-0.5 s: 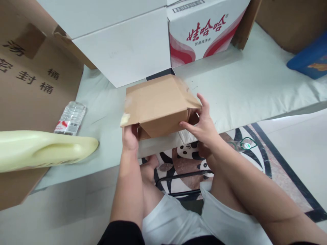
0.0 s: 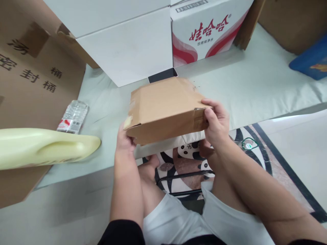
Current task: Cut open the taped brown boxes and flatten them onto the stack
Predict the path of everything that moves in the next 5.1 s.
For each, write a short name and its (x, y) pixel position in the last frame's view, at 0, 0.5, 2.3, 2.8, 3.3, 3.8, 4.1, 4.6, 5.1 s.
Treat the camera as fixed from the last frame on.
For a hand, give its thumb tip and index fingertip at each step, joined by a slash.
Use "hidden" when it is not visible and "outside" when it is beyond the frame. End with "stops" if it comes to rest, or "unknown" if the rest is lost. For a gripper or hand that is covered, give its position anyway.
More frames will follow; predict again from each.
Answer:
small taped brown cardboard box: (166, 110) (154, 125) (253, 40) stops
brown cardboard box with torn corrugated patch: (81, 49) (81, 49) (81, 49) (81, 49) (77, 50) (86, 98) (144, 124) (172, 113) (164, 116)
right hand: (206, 107)/(198, 103) (204, 106)/(211, 92) unknown

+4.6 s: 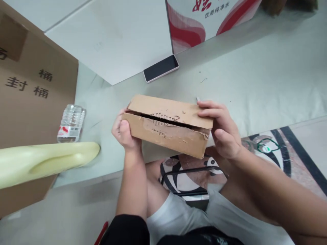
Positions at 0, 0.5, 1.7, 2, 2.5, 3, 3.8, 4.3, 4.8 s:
brown cardboard box with torn corrugated patch: (168, 126) (157, 128) (158, 103) (155, 107) (154, 112) (158, 110) stops
white utility knife: (198, 101) (198, 101) (198, 101) (204, 116) (226, 113) (223, 166) (200, 161) (200, 159) (205, 163)
left hand: (122, 120)/(131, 113) (111, 127)/(119, 117) (153, 139)/(150, 118) (156, 140)/(154, 126) (167, 145)/(159, 129) (176, 146)/(166, 129) stops
right hand: (210, 132)/(195, 115) (194, 127)/(192, 99) (184, 137)/(177, 119) (198, 121)/(201, 103) (221, 118)/(213, 103) (203, 160)/(208, 144) (183, 150)/(183, 150) (179, 148)/(182, 148) (184, 151)/(185, 150)

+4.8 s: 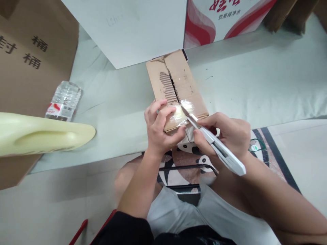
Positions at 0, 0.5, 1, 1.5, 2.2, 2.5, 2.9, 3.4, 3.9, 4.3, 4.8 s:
white utility knife: (215, 141) (223, 149) (228, 155) (235, 152) (229, 145) (227, 143) (220, 144) (210, 144) (214, 149) (203, 148) (203, 151)
left hand: (185, 126)/(175, 110) (185, 125)/(176, 111) (183, 125)/(175, 110) (182, 127)/(170, 105) (171, 128)/(159, 104) (176, 127)/(168, 105) (180, 126)/(172, 105) (183, 125)/(173, 104) stops
right hand: (196, 129)/(196, 129) (202, 133)/(203, 136) (205, 137)/(208, 142) (209, 135)/(213, 141) (208, 133)/(209, 134) (204, 132)/(200, 121) (202, 131)/(197, 121) (197, 130)/(191, 124) (201, 132)/(193, 130) (195, 134)/(187, 115) (192, 135)/(181, 114)

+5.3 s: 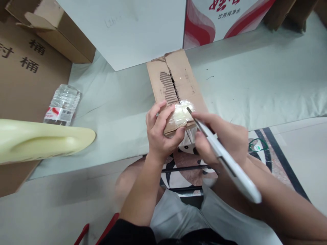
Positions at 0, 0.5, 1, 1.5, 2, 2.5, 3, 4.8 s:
brown cardboard box with torn corrugated patch: (176, 91) (178, 91) (182, 89) (184, 88) (182, 88) (182, 89) (174, 91) (173, 91)
white utility knife: (224, 155) (252, 153) (229, 153) (227, 157) (231, 163) (236, 170) (218, 121) hidden
left hand: (185, 127)/(176, 107) (181, 122)/(177, 111) (179, 124)/(179, 114) (178, 123)/(179, 114) (178, 124)/(179, 115) (177, 126)/(178, 114) (177, 129)/(160, 106) (145, 115)/(144, 115)
right hand: (198, 131)/(189, 119) (191, 123)/(192, 128) (188, 124)/(188, 126) (189, 126)/(188, 129) (190, 129)/(189, 134) (193, 136)/(191, 144) (213, 105)/(211, 101) (198, 111)/(205, 100)

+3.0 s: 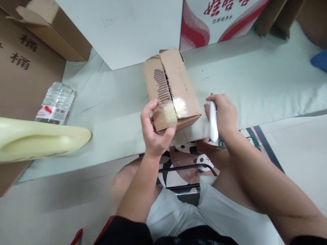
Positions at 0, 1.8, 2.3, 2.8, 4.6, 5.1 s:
brown cardboard box with torn corrugated patch: (171, 91) (170, 91) (167, 109) (153, 108) outside outside
white utility knife: (213, 119) hidden hidden hidden (192, 110) (192, 110)
left hand: (175, 126)/(158, 104) (143, 114)/(142, 113) (138, 110)/(137, 111) (116, 110)/(121, 112) (136, 94)/(139, 96) (140, 86)/(143, 90)
right hand: (208, 104)/(206, 100) (194, 110)/(200, 99) (219, 95)/(206, 99) (207, 100)/(203, 106) (290, 41)/(299, 32) (263, 40)/(266, 37)

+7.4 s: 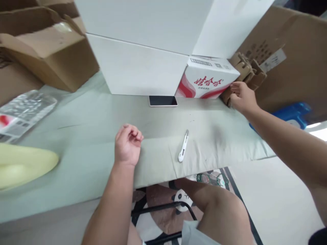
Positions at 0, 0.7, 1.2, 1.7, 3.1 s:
brown cardboard box with notched flaps: (51, 56) (62, 57) (92, 82) (152, 153) (159, 139)
left hand: (134, 125)/(129, 133) (72, 139)/(73, 159) (61, 149)/(65, 168) unknown
right hand: (231, 98)/(229, 87) (58, 78)/(43, 70) (93, 90)/(85, 90) (193, 176)/(184, 177) (190, 163)/(189, 152)

